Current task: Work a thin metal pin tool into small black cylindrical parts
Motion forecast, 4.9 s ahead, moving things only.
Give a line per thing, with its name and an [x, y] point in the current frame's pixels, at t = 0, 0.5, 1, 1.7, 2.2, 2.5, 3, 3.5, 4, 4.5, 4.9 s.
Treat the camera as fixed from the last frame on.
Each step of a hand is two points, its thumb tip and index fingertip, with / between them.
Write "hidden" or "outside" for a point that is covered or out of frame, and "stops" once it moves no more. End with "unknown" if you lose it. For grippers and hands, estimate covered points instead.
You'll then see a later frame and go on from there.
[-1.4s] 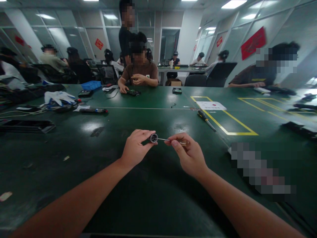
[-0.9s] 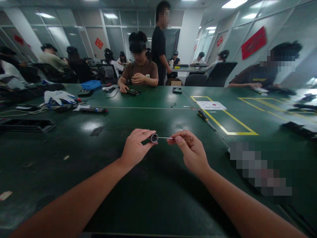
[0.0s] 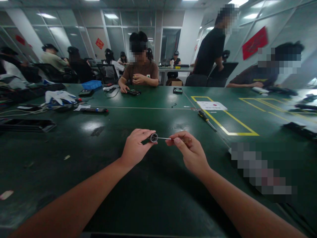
right hand: [175, 137]/[172, 138] [174, 140]/[171, 139] [172, 142]/[169, 141] [173, 143]/[170, 142] [173, 143]/[170, 142] [174, 138]/[171, 139] [173, 142]/[170, 141] [172, 145]/[168, 144] [172, 140]/[169, 140] [177, 133]/[173, 136] [179, 133]/[175, 135]

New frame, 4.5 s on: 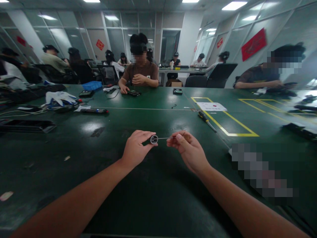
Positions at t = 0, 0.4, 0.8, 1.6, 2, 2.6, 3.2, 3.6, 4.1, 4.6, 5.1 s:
thin metal pin tool with yellowish handle: [171, 138] [172, 137] [172, 140] [172, 142] [172, 144] [174, 139] stops
right hand: [177, 134]/[174, 136] [179, 134]/[176, 136] [174, 140]/[172, 140] [173, 142]/[170, 141] [170, 146]/[166, 145] [176, 137]/[177, 136] [183, 130]/[177, 134] [176, 136]/[172, 136] [181, 132]/[176, 134] [175, 138]/[171, 137] [179, 133]/[175, 134]

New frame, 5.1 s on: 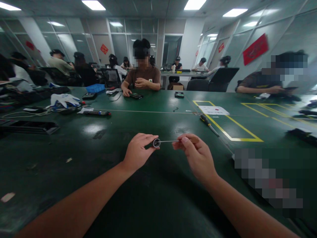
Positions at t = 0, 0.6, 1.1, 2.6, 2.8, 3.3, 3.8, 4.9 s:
thin metal pin tool with yellowish handle: [175, 141] [173, 147] [174, 144] [174, 142] [173, 145] [172, 143] [172, 147] [173, 148]
left hand: [158, 146]/[159, 136] [156, 146]/[158, 137] [158, 146]/[159, 137] [157, 145]/[156, 137] [158, 146]/[156, 137] [157, 145]/[152, 139] stops
right hand: [181, 137]/[177, 138] [172, 146]/[168, 144] [174, 144]/[171, 143] [177, 141]/[173, 140] [174, 147]/[170, 145] [175, 143]/[171, 142] [173, 149]/[169, 146] [173, 150]/[168, 148]

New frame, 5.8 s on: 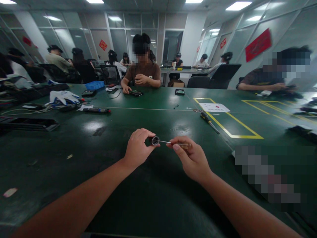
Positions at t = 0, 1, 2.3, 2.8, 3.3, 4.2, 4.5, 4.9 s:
right hand: [173, 144]/[170, 142] [175, 140]/[172, 139] [169, 145]/[165, 142] [168, 145]/[163, 146] stops

